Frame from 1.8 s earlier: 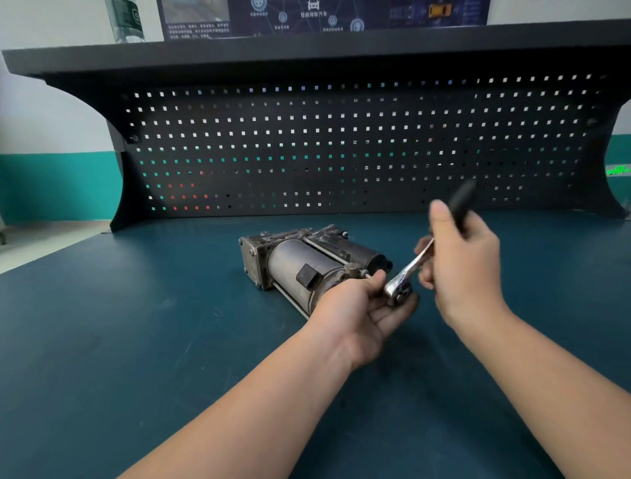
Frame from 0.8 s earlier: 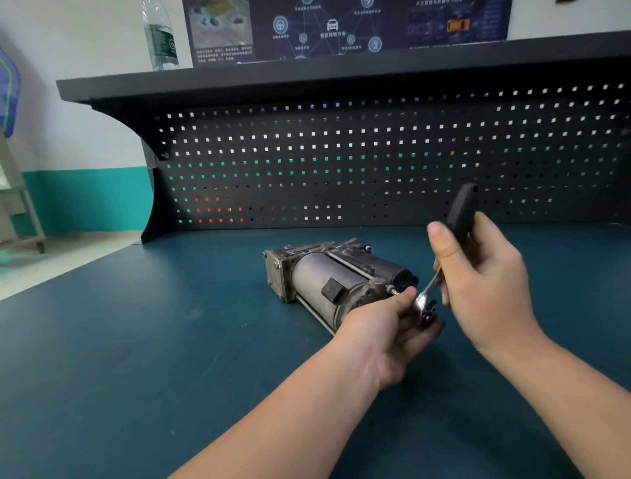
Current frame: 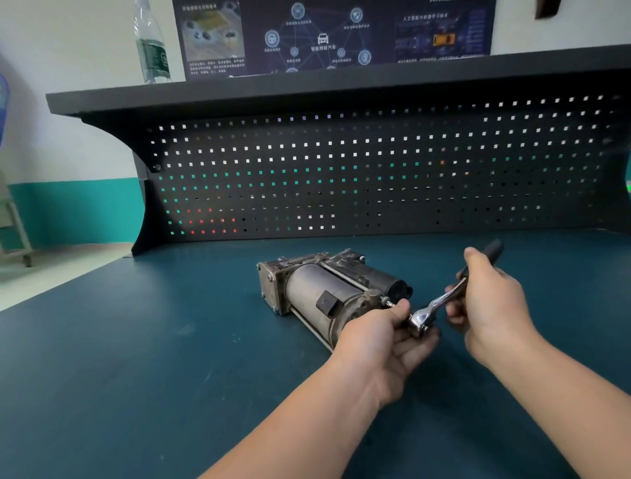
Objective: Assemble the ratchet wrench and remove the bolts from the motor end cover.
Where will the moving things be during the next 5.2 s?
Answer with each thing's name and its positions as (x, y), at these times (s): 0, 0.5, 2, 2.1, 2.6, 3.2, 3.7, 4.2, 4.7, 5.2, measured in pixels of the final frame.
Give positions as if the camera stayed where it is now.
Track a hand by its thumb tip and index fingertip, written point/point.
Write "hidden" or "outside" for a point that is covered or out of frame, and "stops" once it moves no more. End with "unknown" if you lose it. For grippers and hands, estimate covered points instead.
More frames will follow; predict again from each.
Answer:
ratchet wrench with black handle: (456, 289) (418, 272) (444, 267) (423, 267) (455, 289) (410, 269) (458, 293) (442, 271) (407, 274) (457, 289)
right hand: (470, 247)/(461, 271) (388, 262)/(403, 264) (439, 222)/(443, 251) (401, 253)/(416, 261) (469, 248)/(459, 269) (394, 267)/(395, 258) (474, 253)/(469, 265) (437, 226)/(443, 240) (383, 270)/(391, 249) (469, 248)/(461, 263)

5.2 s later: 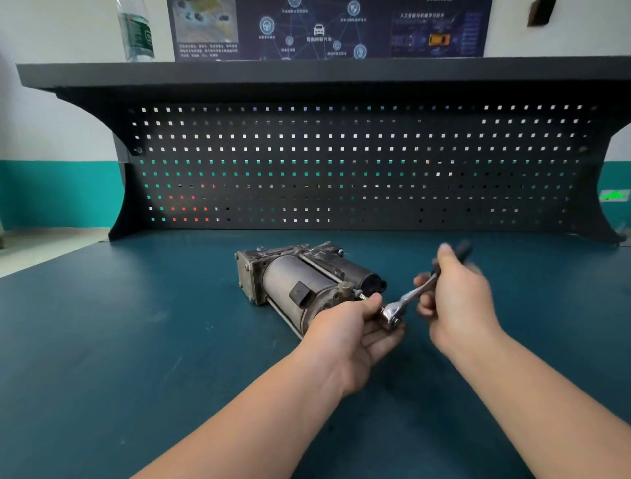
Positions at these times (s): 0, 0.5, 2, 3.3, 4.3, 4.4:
ratchet wrench with black handle: (427, 284) (426, 288) (425, 296) (428, 279) (425, 271) (401, 260)
left hand: (388, 300)/(394, 307) (391, 300)/(398, 307) (392, 301)/(398, 309) (388, 303)/(398, 309) (390, 298)/(399, 308) (394, 299)/(406, 305)
right hand: (441, 245)/(433, 259) (443, 252)/(434, 266) (438, 261)/(429, 275) (446, 233)/(435, 252) (440, 221)/(427, 238) (383, 232)/(386, 243)

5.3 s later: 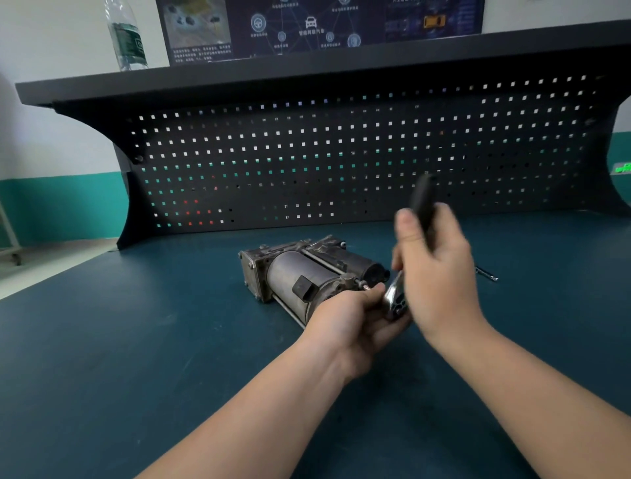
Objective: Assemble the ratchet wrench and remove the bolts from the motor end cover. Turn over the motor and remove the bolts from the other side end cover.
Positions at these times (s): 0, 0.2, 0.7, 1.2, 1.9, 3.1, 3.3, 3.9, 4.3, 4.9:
ratchet wrench with black handle: (412, 249) (430, 286) (429, 260) (388, 250) (377, 252) hidden outside (626, 261) (567, 269) (519, 302)
long steel bolt: (330, 267) (331, 267) (331, 267) (329, 266) (331, 267) (530, 302) (472, 251) (462, 262) (456, 268) (456, 268)
left hand: (391, 292)/(399, 293) (394, 290)/(399, 296) (395, 289)/(403, 298) (396, 286)/(408, 296) (374, 275)/(390, 276) (615, 363)/outside (496, 273)/(508, 277) (471, 281)/(450, 289) (430, 232)/(407, 252) (336, 285)/(295, 294)
right hand: (399, 207)/(402, 229) (443, 257)/(435, 269) (440, 212)/(431, 233) (364, 245)/(382, 250) (360, 247)/(371, 254) outside outside (613, 240)/(621, 260) (560, 233)/(551, 253) (521, 287)/(544, 292)

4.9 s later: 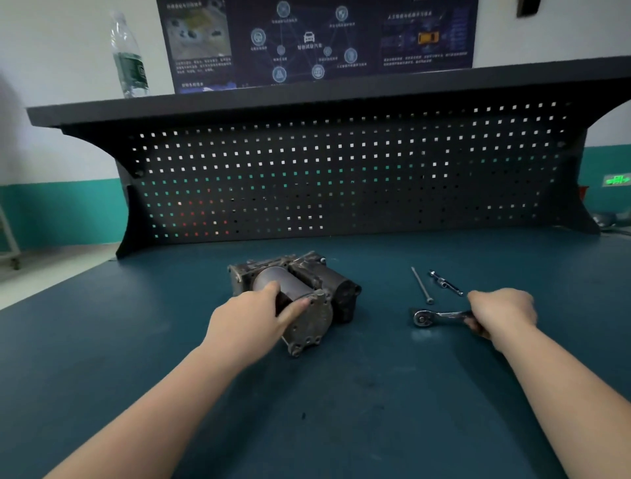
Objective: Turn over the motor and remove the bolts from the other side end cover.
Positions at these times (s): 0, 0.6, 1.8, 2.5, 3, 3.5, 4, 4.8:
grey and black motor assembly: (294, 296) (276, 327) (311, 299) (294, 301) (285, 304) (286, 292) (306, 289) (276, 331)
long steel bolt: hidden hidden (318, 325) (282, 320) (274, 331) (286, 274) (321, 245) (294, 284)
left hand: (306, 300)/(273, 308) (279, 346)/(229, 358) (356, 260)/(334, 266) (328, 250)/(287, 270) (253, 356)/(253, 268) (216, 311)/(250, 248) (279, 224)/(272, 234) (263, 262)/(252, 279)
right hand: (478, 301)/(498, 306) (307, 284)/(299, 289) (354, 242)/(345, 261) (313, 335)/(316, 241) (307, 345)/(311, 259) (305, 304)/(329, 250) (330, 265)/(351, 260) (329, 279)/(326, 284)

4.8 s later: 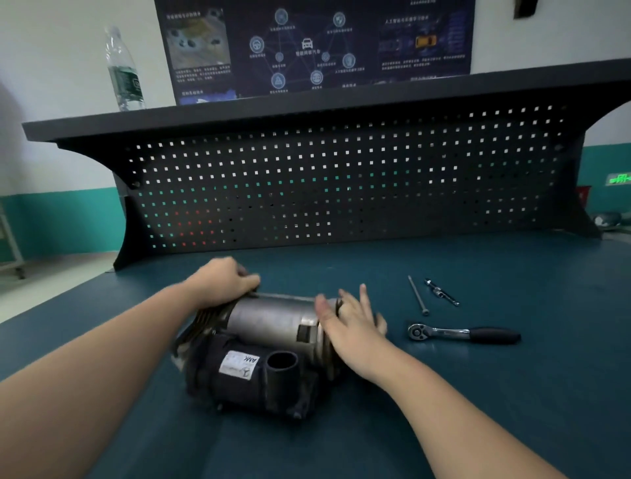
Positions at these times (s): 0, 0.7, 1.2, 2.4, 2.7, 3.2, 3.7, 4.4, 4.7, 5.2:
ratchet wrench with black handle: (463, 334) (463, 334) (463, 334) (337, 357) (333, 352) (334, 354) (338, 349) (376, 305) (348, 279) (379, 304)
grey and black motor assembly: (268, 346) (271, 354) (272, 332) (269, 312) stops
long steel bolt: (286, 297) (309, 312) (306, 300) (306, 300) (306, 300) (306, 300) (306, 300) (314, 289) (308, 289) (315, 287)
left hand: (255, 274)/(244, 292) (299, 260)/(278, 283) (352, 376)/(320, 310) (330, 331)/(345, 351) (329, 329)/(341, 345) (327, 330)/(345, 347) (328, 323)/(341, 341) (340, 302)/(353, 314) (331, 308)/(339, 315) (337, 310)/(351, 314)
right hand: (317, 295)/(318, 297) (291, 320)/(291, 286) (409, 299)/(413, 299) (324, 380)/(319, 364) (320, 370)/(314, 347) (324, 370)/(319, 351) (323, 366)/(332, 337) (392, 268)/(393, 284) (354, 232)/(363, 257) (400, 275)/(400, 287)

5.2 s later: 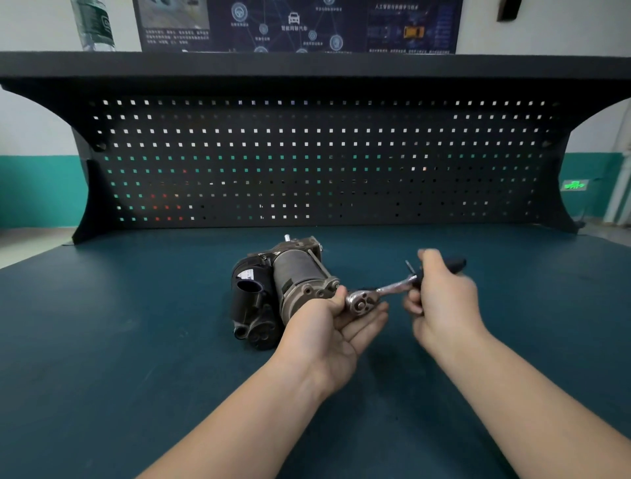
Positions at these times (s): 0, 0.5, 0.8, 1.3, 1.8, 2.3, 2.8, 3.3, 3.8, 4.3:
ratchet wrench with black handle: (407, 283) (408, 266) (409, 281) (405, 293) (371, 259) (407, 262) (413, 278) (396, 254) (408, 284) (376, 248)
left hand: (352, 290)/(369, 295) (366, 287)/(376, 301) (366, 286)/(375, 299) (368, 291)/(375, 303) (368, 296)/(379, 297) (370, 285)/(377, 300) (371, 290)/(377, 301) (365, 281)/(370, 291) (367, 286)/(373, 297) (367, 290)/(378, 294)
right hand: (420, 255)/(422, 267) (408, 236)/(413, 245) (417, 247)/(417, 262) (414, 267)/(415, 274) (343, 247)/(363, 253) (410, 220)/(413, 237) (415, 250)/(414, 258) (397, 213)/(402, 235) (418, 260)/(417, 272) (358, 228)/(366, 236)

